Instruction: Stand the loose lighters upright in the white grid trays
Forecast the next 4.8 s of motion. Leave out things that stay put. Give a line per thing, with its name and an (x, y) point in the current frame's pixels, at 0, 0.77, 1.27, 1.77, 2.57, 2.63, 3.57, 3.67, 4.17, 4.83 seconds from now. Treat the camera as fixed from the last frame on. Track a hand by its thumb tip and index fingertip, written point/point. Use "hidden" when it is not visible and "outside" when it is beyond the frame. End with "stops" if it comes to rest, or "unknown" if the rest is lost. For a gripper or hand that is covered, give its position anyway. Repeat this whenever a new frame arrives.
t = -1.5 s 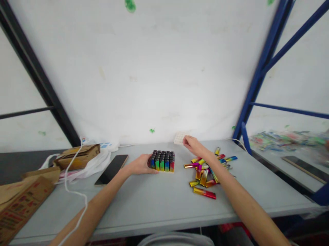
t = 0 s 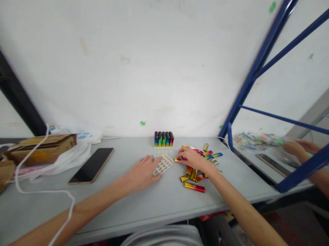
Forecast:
white grid tray: (163, 165) (173, 166) stops
magenta and gold lighter: (180, 159) (174, 139) (174, 142) (175, 145) (168, 148) (166, 150) (163, 156) stops
left hand: (160, 174)/(162, 160) (166, 179)/(165, 159) (163, 174)/(163, 159) stops
right hand: (178, 162)/(177, 160) (172, 137)/(174, 139) (174, 136)/(172, 143) (174, 138)/(175, 149) (167, 141)/(165, 148) (164, 145)/(164, 151) (161, 156)/(161, 153) (163, 154)/(162, 152) (188, 150)/(186, 148) (184, 140)/(182, 138)

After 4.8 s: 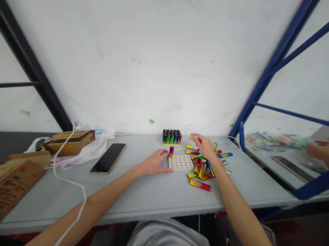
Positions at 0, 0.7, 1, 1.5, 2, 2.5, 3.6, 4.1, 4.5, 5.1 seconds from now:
red and gold lighter: (194, 139) (183, 144) (183, 147) (181, 147) (172, 154) stops
red and gold lighter: hidden hidden hidden hidden hidden (192, 148) (188, 140) (184, 149) stops
right hand: (192, 137)/(190, 136) (177, 140)/(179, 148) (177, 145)/(181, 152) (174, 144)/(178, 151) (173, 151)/(176, 157) (173, 154)/(176, 157) (190, 140)/(187, 143) (178, 143)/(184, 150) (182, 138)/(182, 149) (184, 136)/(183, 150)

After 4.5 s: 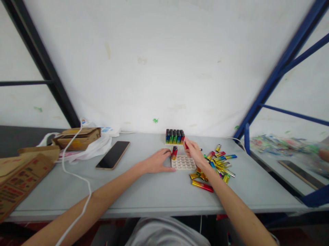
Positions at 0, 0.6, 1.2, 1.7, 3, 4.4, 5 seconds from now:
red and gold lighter: (186, 146) (187, 147) (179, 152) (175, 160) (174, 157) stops
silver and gold lighter: hidden hidden (196, 149) (196, 149) hidden (193, 140) (191, 144)
right hand: (185, 138)/(185, 149) (187, 136)/(186, 150) (174, 151)/(174, 150) (177, 154)/(175, 153) (177, 156)/(177, 155) (194, 138)/(195, 134) (191, 135)/(187, 140)

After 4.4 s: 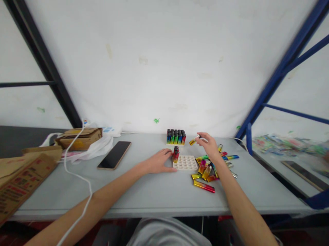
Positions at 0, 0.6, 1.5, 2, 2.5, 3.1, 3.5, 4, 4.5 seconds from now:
silver and gold lighter: (194, 140) (192, 144) (189, 146) (179, 155) (176, 160) stops
green and gold lighter: hidden hidden hidden hidden hidden hidden (205, 154) (204, 155) (192, 145)
right hand: (196, 138)/(196, 134) (192, 134)/(188, 140) (190, 136)/(190, 150) (178, 148)/(179, 150) (174, 158)/(179, 157) (188, 144)/(190, 151) (200, 156)/(198, 154) (205, 158)/(200, 155) (191, 145)/(191, 137)

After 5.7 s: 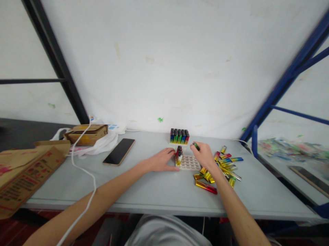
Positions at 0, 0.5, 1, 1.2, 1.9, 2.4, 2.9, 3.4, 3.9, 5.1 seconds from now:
green and gold lighter: (197, 147) (186, 153) (180, 161) stops
bronze and gold lighter: (223, 150) (223, 150) (223, 150) (223, 150) (215, 147) (212, 146) (203, 138) (198, 142) (197, 147) (189, 147)
right hand: (191, 145)/(195, 153) (183, 150)/(183, 152) (179, 159)/(180, 156) (179, 160)/(181, 157) (218, 148)/(221, 148) (214, 148)/(215, 147) (203, 140)/(202, 136) (197, 134)/(196, 144) (192, 139)/(196, 151) (184, 145)/(185, 150)

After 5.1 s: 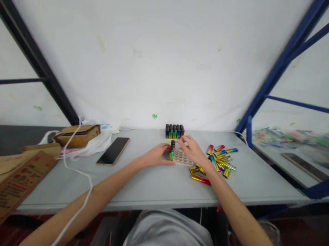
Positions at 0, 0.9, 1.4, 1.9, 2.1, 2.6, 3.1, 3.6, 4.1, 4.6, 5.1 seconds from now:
bronze and gold lighter: (183, 142) (177, 147) stops
red and gold lighter: (210, 150) (210, 150) (208, 147) (207, 146) (205, 141) (192, 138) (194, 140) (182, 148) (177, 150) stops
right hand: (178, 141)/(180, 145) (179, 150)/(179, 149) (194, 141)/(195, 142) (207, 147)/(207, 143) (206, 142)/(204, 139) (186, 135)/(190, 142) (187, 138)/(192, 146) (180, 142)/(184, 148) (177, 149)/(180, 152) (180, 149)/(185, 152) (212, 145)/(214, 147)

